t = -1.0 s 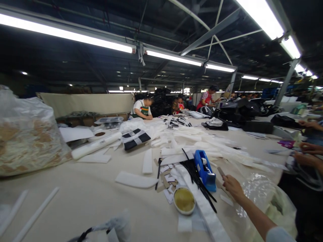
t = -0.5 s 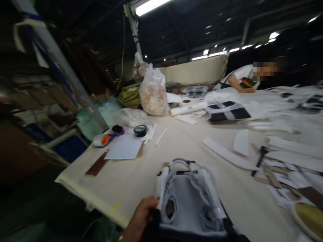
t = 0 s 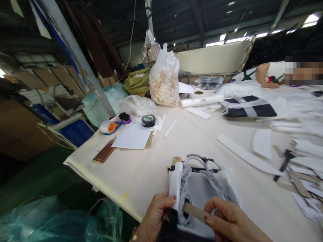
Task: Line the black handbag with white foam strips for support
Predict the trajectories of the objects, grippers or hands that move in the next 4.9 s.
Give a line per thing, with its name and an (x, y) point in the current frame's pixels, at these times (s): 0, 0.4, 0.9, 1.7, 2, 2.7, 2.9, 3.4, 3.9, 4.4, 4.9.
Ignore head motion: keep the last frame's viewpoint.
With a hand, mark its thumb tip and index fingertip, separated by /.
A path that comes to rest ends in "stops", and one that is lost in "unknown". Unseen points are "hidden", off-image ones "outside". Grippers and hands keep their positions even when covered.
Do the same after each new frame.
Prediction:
black handbag with white wrapping: (203, 198) (206, 196) (204, 197) (202, 195) (198, 193) (201, 193) (201, 192) (202, 194) (202, 195) (203, 196) (203, 198)
brown and white cardboard strip: (196, 212) (187, 212) (179, 205) (166, 195) (165, 193) (168, 195) (169, 196) (168, 198) stops
left hand: (178, 201)/(180, 202) (181, 199)/(185, 201) (182, 200)/(182, 199) (179, 203)/(173, 187) (179, 202)/(175, 190) (180, 206)/(174, 197) (182, 204)/(174, 196) (185, 207)/(189, 205) (186, 208)/(190, 207) (186, 206)/(190, 205) (184, 210)/(183, 206)
right hand: (202, 214)/(203, 221) (185, 204)/(188, 214) (185, 202)/(184, 206) (186, 209)/(187, 210) (184, 206)/(184, 211) (186, 206)/(191, 211) (186, 206)/(192, 212) (187, 208)/(189, 213) (187, 210)/(190, 217) stops

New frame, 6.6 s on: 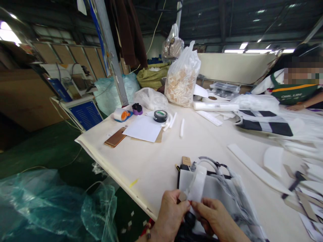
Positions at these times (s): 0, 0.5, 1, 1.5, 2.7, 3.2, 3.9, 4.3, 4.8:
brown and white cardboard strip: (182, 197) (185, 197) (181, 195) (180, 195) (186, 204) (188, 202) (192, 204) (196, 207) (195, 204)
left hand: (190, 203)/(188, 207) (190, 202)/(190, 211) (195, 212)/(189, 202) (198, 210)/(192, 205) (190, 210)/(188, 211) (190, 208)/(188, 210) (189, 209)/(192, 212) (189, 206)/(191, 217) (189, 209)/(193, 216)
right hand: (190, 199)/(195, 211) (193, 201)/(196, 212) (194, 203)/(197, 215) (196, 211)/(196, 219) (190, 204)/(191, 215) (191, 202)/(192, 213) (192, 204)/(190, 213) (193, 205)/(196, 214) (197, 205)/(193, 214)

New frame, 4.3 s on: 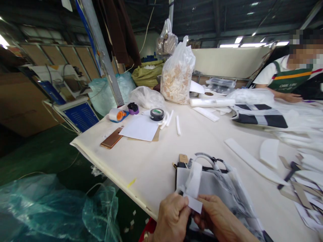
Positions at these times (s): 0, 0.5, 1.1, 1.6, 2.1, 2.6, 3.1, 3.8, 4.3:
black handbag with white wrapping: (213, 196) (214, 196) (214, 196) (214, 196) (214, 197) (215, 197) (215, 199) (215, 201) (215, 203)
brown and white cardboard strip: (193, 204) (192, 200) (189, 200) (190, 200) (190, 200) (190, 200) (188, 202) (185, 200) (185, 201)
left hand: (187, 203)/(189, 214) (186, 206)/(191, 213) (191, 203)/(182, 197) (200, 206)/(200, 206) (197, 205)/(198, 202) (198, 208)/(195, 203) (191, 207)/(191, 206) (189, 204)/(189, 205) (187, 203)/(188, 207)
right hand: (190, 202)/(194, 211) (193, 201)/(191, 211) (192, 201)/(193, 211) (192, 200)/(192, 211) (193, 201)/(195, 215) (196, 204)/(198, 216) (198, 208)/(197, 214) (192, 206)/(193, 215) (192, 206)/(193, 212)

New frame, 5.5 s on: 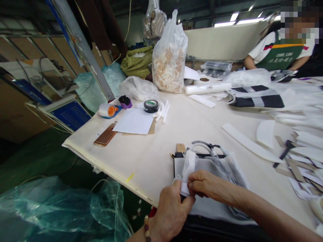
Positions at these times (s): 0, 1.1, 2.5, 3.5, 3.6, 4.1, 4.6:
left hand: (190, 196)/(188, 195) (190, 186)/(190, 189) (189, 188)/(188, 194) (186, 189)/(187, 192) stops
right hand: (195, 191)/(198, 198) (196, 178)/(200, 193) (189, 191)/(191, 202) (188, 193)/(192, 201) (188, 193)/(192, 201) (188, 195)/(191, 197) (191, 199)/(189, 195)

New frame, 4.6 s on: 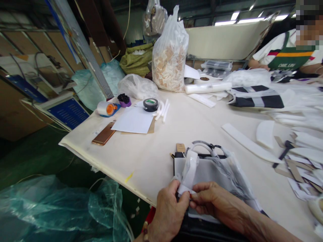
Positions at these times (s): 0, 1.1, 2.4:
right hand: (191, 200)/(189, 196) (189, 191)/(195, 202) (188, 197)/(187, 201)

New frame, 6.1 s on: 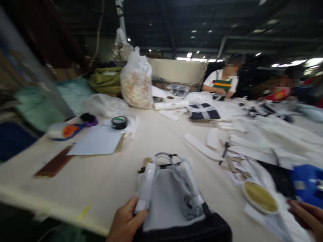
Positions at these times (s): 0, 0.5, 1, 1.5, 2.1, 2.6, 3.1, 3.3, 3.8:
piece of clear tape: (235, 209) (147, 208) (147, 205) hidden hidden hidden hidden hidden hidden

